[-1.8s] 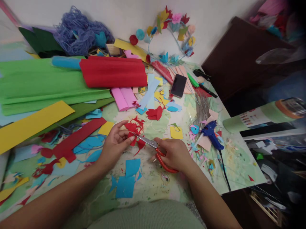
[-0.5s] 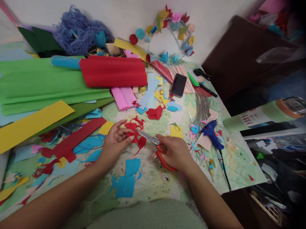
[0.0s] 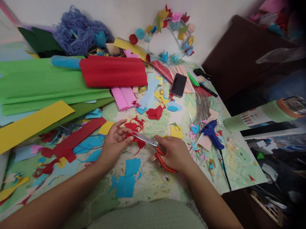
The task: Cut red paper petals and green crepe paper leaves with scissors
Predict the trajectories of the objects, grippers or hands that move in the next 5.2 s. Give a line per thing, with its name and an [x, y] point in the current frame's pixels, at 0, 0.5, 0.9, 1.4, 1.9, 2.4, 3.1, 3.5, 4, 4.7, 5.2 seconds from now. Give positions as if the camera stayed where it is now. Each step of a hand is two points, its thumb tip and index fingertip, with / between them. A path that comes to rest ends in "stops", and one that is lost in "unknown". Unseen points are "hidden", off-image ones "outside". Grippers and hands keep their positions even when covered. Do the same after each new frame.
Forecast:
red and yellow handled scissors: [158, 146] [157, 147] [157, 147] [158, 147] [158, 147] [158, 147] [158, 147] [158, 147] [158, 147] [146, 144] [147, 146]
red paper petal: [132, 135] [132, 135] [131, 135] [132, 136] [131, 136] [132, 138] [132, 139] [134, 142] [135, 141] [138, 146] [137, 146]
left hand: [134, 136]/[127, 120] [135, 138]/[129, 121] [135, 137]/[129, 120] [134, 136]/[128, 120] [134, 135]/[127, 120] [136, 138]/[129, 121] [134, 135]/[128, 120] [136, 138]/[130, 121] [136, 137]/[130, 121] [144, 148]/[140, 127] [144, 148]/[139, 127]
right hand: [151, 156]/[154, 139] [151, 156]/[154, 140] [151, 157]/[153, 140] [152, 156]/[154, 141] [153, 154]/[155, 141] [152, 156]/[154, 141] [152, 155]/[155, 142] [152, 156]/[154, 142] [152, 156]/[154, 142] [144, 151]/[143, 134] [146, 152]/[142, 136]

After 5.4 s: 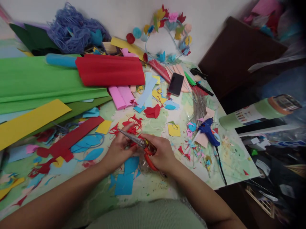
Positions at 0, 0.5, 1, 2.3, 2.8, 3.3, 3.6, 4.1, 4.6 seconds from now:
red and yellow handled scissors: [144, 144] [148, 144] [146, 145] [154, 142] stops
red paper petal: [134, 144] [137, 146] [137, 146] [130, 135] stops
left hand: [142, 145]/[136, 123] [142, 146]/[139, 128] [142, 147]/[139, 127] [134, 136]/[126, 120] [134, 136]/[126, 120] [134, 136]/[126, 120] [133, 135]/[126, 119] [132, 133]/[125, 119] [130, 132]/[124, 118]
right hand: [145, 150]/[139, 137] [146, 150]/[142, 136] [144, 152]/[141, 138] [149, 151]/[150, 135] [148, 152]/[150, 135] [148, 152]/[150, 137] stops

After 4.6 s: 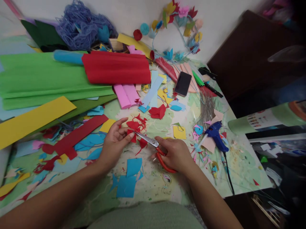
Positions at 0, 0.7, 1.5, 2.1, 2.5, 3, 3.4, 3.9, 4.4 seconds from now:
red and yellow handled scissors: [158, 145] [158, 144] [160, 142] [171, 129] [175, 128] [180, 125] stops
red paper petal: [132, 135] [134, 139] [134, 136] [131, 109] [140, 107] [152, 112] [156, 120] stops
red paper petal: [143, 143] [143, 143] [143, 143] [143, 143] [143, 143] [143, 143] [144, 141] [146, 129] [156, 129]
left hand: [134, 133]/[128, 118] [137, 135]/[130, 119] [134, 133]/[129, 118] [141, 117]/[138, 106] [153, 115]/[150, 108] [159, 121]/[158, 111] [145, 142]/[148, 139] [149, 127]/[148, 126] [158, 131]/[153, 126]
right hand: [152, 155]/[154, 140] [154, 153]/[154, 139] [157, 148]/[157, 136] [174, 135]/[173, 123] [176, 133]/[176, 122] [179, 128]/[181, 119] [176, 130]/[179, 119] [177, 131]/[180, 119] [173, 132]/[178, 118]

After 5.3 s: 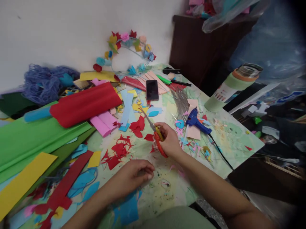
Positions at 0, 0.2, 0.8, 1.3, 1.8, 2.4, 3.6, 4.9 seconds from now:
red and yellow handled scissors: [155, 130] [158, 123] [150, 138] [145, 145] [150, 165] stops
small red paper rectangle: [113, 162] [113, 162] [113, 162] [109, 163] [122, 174] [132, 159] [152, 138] [162, 131]
bunch of red paper scraps: [120, 148] [120, 148] [120, 148] [120, 148] [120, 148] [120, 148] [120, 148] [126, 156]
left hand: [150, 174]/[154, 173] [126, 158]/[130, 156] [112, 149]/[112, 148] [112, 165]/[111, 165] [125, 174]/[121, 173] [119, 154]/[117, 150] [117, 137]/[112, 137] [134, 162]/[125, 147]
right hand: [153, 138]/[153, 125] [155, 131]/[158, 117] [152, 143]/[150, 129] [151, 145]/[146, 135] [127, 173]/[131, 168] [137, 156]/[139, 158] [159, 139]/[156, 132] [168, 130]/[167, 128]

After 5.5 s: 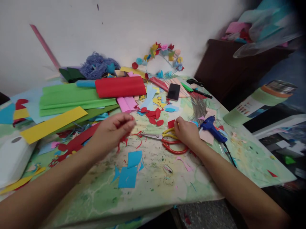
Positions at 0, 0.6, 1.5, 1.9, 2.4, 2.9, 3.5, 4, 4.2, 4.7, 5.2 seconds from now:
small red paper rectangle: [171, 124] [141, 112] [132, 124] [136, 126] [137, 127] stops
bunch of red paper scraps: [125, 139] [177, 192] [169, 185] stops
left hand: [134, 122]/[136, 127] [192, 186]/[193, 179] [134, 123]/[133, 123] [137, 123]/[139, 125] [139, 125]/[138, 128] [139, 125]/[143, 129] [144, 133]/[145, 129] [142, 131]/[145, 131] [143, 131]/[145, 132] [141, 130]/[143, 127] [141, 129]/[142, 129]
right hand: [176, 123]/[178, 124] [147, 109]/[149, 115] [138, 129]/[140, 132] [142, 128]/[139, 128] [137, 130]/[140, 131] [139, 128]/[141, 129] [140, 127]/[143, 129] [141, 127]/[141, 126] [140, 128]/[138, 128] [140, 126]/[141, 128] [139, 126]/[141, 128]

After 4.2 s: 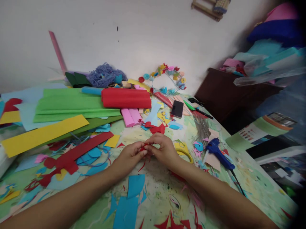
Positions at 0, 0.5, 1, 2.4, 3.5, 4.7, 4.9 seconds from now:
left hand: [150, 151]/[152, 151] [148, 149]/[149, 145] [147, 148]/[147, 147] [145, 142]/[144, 144] [146, 145]/[149, 148] [145, 144]/[145, 143] [146, 144]/[145, 142]
right hand: [145, 146]/[144, 146] [146, 144]/[147, 146] [146, 144]/[147, 147] [145, 144]/[146, 144] [145, 146]/[147, 147] stops

